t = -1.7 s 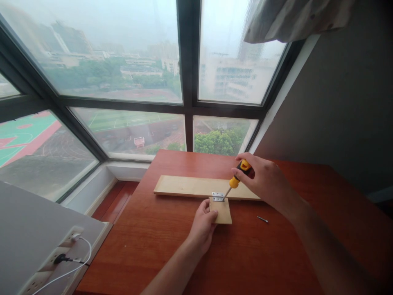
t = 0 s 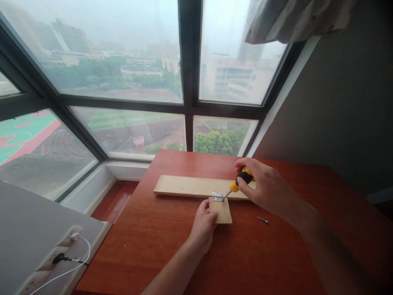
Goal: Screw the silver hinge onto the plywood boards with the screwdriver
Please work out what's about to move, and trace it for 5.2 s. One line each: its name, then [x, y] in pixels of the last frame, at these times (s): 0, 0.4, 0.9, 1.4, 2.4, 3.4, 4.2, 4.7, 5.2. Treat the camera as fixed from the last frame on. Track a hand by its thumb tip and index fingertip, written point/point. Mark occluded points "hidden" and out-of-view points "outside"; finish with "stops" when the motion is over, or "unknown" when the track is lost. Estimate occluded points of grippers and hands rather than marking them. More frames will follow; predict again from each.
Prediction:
right hand: [241, 178]/[236, 170] [238, 173]/[235, 167] [242, 173]/[237, 162] [247, 175]/[245, 169] [250, 172]/[244, 162] [243, 175]/[241, 168] [247, 184]/[241, 174] [244, 187]/[238, 174] [246, 191]/[238, 175]

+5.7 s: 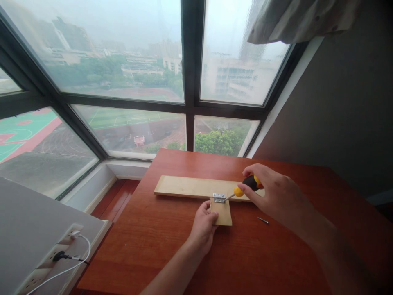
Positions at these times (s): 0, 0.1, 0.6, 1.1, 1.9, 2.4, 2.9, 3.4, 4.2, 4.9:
yellow and black screwdriver: [241, 189] [242, 190] [242, 188] [242, 185] [240, 181] [237, 177] [238, 179] [239, 178] [236, 174] [238, 178]
right hand: [244, 184]/[245, 178] [244, 181]/[245, 177] [244, 181]/[245, 173] [244, 177]/[244, 168] [245, 173]/[240, 163] [240, 167]/[234, 158] [243, 170]/[236, 159] [238, 162]/[238, 159] [238, 160]/[235, 155] [238, 166]/[238, 161]

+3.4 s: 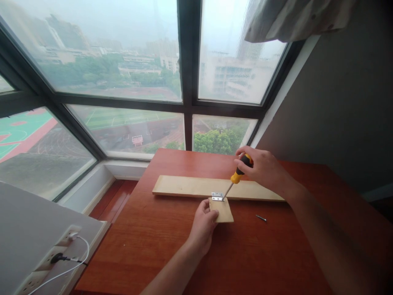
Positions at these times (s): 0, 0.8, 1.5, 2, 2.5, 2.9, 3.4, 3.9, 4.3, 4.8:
right hand: [237, 161]/[236, 158] [236, 159]/[234, 154] [236, 164]/[236, 159] [239, 170]/[233, 162] [241, 173]/[234, 163] [241, 171]/[237, 163] [238, 171]/[237, 162] [237, 167]/[238, 163] [239, 169]/[237, 163] [240, 168]/[236, 160]

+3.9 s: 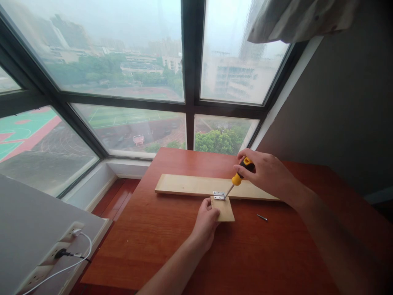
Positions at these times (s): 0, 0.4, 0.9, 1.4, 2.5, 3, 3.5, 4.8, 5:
left hand: [221, 215]/[218, 200] [221, 206]/[218, 200] [221, 207]/[217, 200] [221, 196]/[218, 200] [222, 203]/[218, 200] [224, 208]/[219, 199] stops
right hand: [238, 167]/[239, 162] [241, 168]/[239, 163] [241, 167]/[237, 159] [237, 166]/[235, 158] [243, 166]/[238, 158] [237, 162]/[234, 151] [239, 163]/[235, 153] [243, 170]/[239, 159] [240, 165]/[240, 157]

